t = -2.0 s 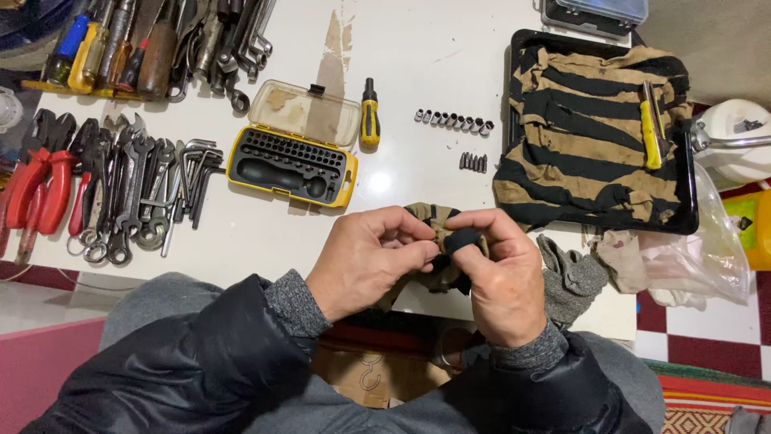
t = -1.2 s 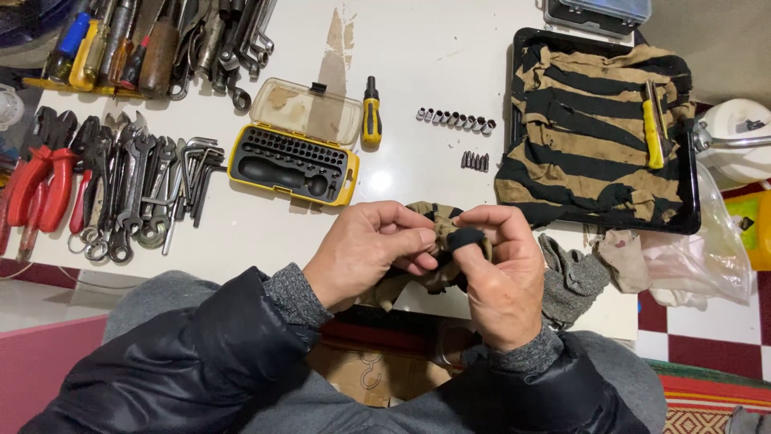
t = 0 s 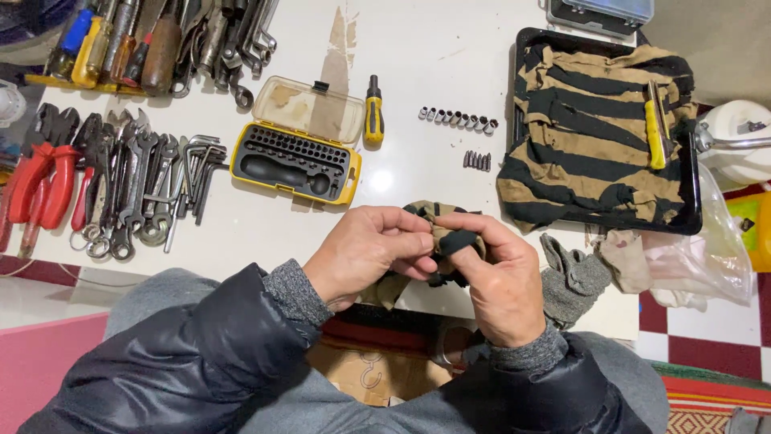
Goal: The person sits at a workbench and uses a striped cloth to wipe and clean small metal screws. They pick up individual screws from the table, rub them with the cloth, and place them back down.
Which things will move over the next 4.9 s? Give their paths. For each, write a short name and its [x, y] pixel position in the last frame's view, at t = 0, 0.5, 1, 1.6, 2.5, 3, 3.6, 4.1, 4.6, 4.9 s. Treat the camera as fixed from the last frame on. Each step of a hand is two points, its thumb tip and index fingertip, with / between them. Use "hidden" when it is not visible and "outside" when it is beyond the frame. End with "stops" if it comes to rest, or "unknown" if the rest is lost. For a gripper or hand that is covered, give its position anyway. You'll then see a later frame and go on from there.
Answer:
left hand: [432, 241]/[433, 234] [429, 238]/[435, 232] [426, 235]/[436, 226] [428, 232]/[438, 223] [421, 231]/[435, 213] [428, 231]/[439, 218] [425, 234]/[433, 219] stops
right hand: [446, 241]/[445, 221] [443, 240]/[441, 225] [446, 238]/[439, 224] [467, 227]/[462, 212] [442, 245]/[439, 222] [443, 239]/[448, 214] [439, 234]/[444, 214] [448, 229]/[452, 215] [451, 232]/[451, 215] [456, 225]/[450, 213]

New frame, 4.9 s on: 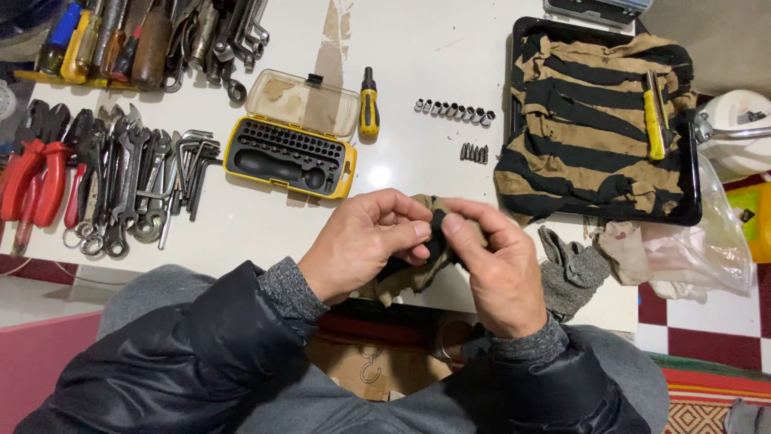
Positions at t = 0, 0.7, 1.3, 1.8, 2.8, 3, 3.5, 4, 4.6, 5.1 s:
right hand: [452, 217]/[445, 205] [462, 214]/[448, 214] [451, 224]/[442, 227] [448, 228]/[446, 211] [456, 217]/[452, 206] [455, 224]/[453, 212] [442, 229]/[442, 217] [451, 228]/[451, 213] [461, 217]/[458, 201] [448, 224]/[442, 214]

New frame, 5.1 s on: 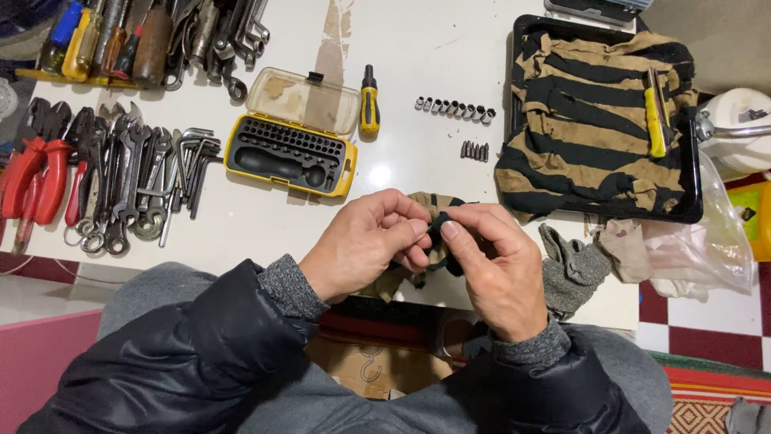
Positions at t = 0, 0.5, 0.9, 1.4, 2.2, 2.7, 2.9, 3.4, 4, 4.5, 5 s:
left hand: [423, 224]/[429, 220] [422, 234]/[435, 222] [412, 217]/[422, 211] [412, 230]/[424, 203] [416, 242]/[428, 214] [418, 232]/[424, 207] [414, 240]/[429, 216] [423, 238]/[428, 216] [422, 236]/[426, 219] [430, 240]/[432, 217] [421, 233]/[428, 221]
right hand: [449, 222]/[443, 211] [445, 236]/[450, 204] [486, 221]/[474, 202] [441, 242]/[436, 223] [439, 245]/[433, 249] [479, 226]/[470, 221] [438, 244]/[433, 234] [455, 232]/[451, 215] [475, 221]/[473, 207] [447, 236]/[447, 222] [447, 241]/[443, 227]

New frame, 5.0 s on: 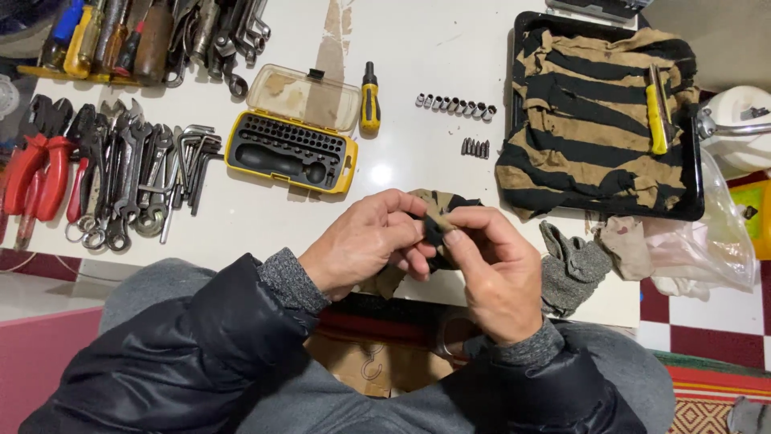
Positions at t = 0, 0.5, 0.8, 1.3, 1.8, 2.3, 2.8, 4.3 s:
left hand: [422, 229]/[429, 217] [423, 235]/[431, 218] [429, 237]/[434, 221] [430, 236]/[437, 223] [428, 235]/[435, 222] [430, 240]/[434, 224] [438, 246]/[436, 235] [431, 237]/[440, 233]
right hand: [448, 236]/[443, 223] [444, 234]/[441, 220] [459, 230]/[457, 214] [457, 226]/[457, 214] [449, 230]/[450, 221] [453, 226]/[454, 218] [460, 221]/[463, 213] [452, 229]/[455, 218]

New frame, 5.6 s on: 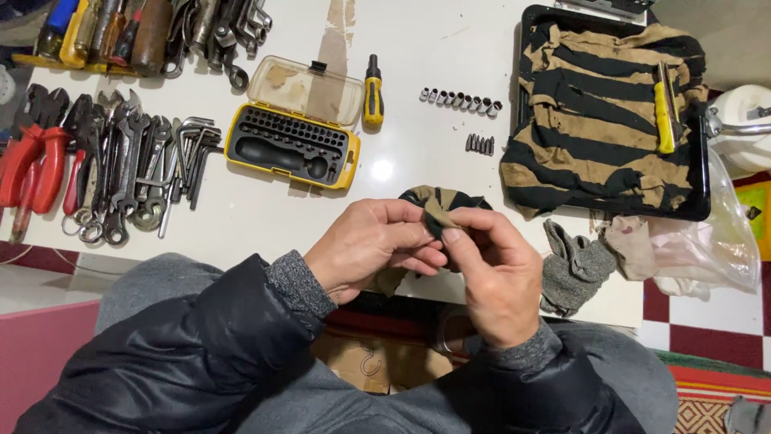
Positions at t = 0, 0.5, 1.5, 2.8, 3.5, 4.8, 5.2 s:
left hand: [434, 232]/[442, 232] [435, 232]/[441, 229] [436, 228]/[441, 221] [425, 244]/[429, 222] stops
right hand: [448, 227]/[449, 214] [451, 230]/[453, 216] [460, 223]/[464, 210] [444, 241]/[448, 224] [455, 237]/[463, 220] [456, 231]/[459, 215] [450, 242]/[451, 228]

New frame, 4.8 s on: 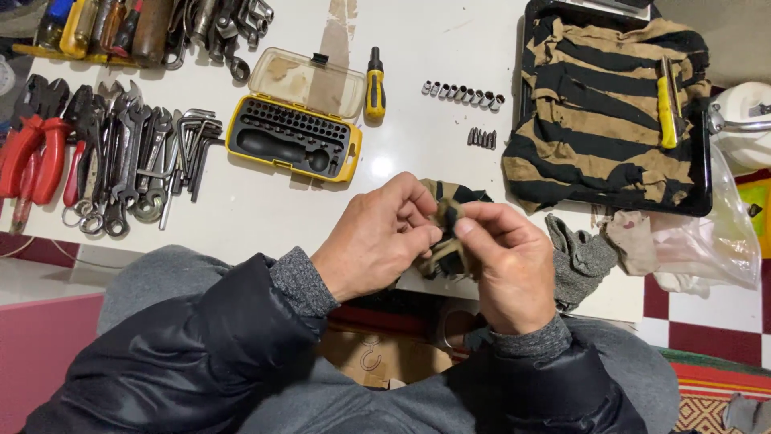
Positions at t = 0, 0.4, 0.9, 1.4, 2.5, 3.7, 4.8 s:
small tan and black striped cloth: [446, 230] [445, 230] [467, 235] [458, 241] [446, 236] [449, 230] [433, 214]
left hand: [427, 234]/[430, 213] [429, 240]/[432, 218] [432, 240]/[442, 213] [424, 223]/[439, 208] [439, 236]/[443, 231] [441, 211]/[451, 217] [423, 190]/[434, 189]
right hand: [458, 224]/[460, 208] [452, 235]/[452, 221] [507, 215]/[514, 190] [483, 236]/[484, 204] [458, 226]/[454, 214] [469, 208]/[464, 198] [454, 193]/[451, 180]

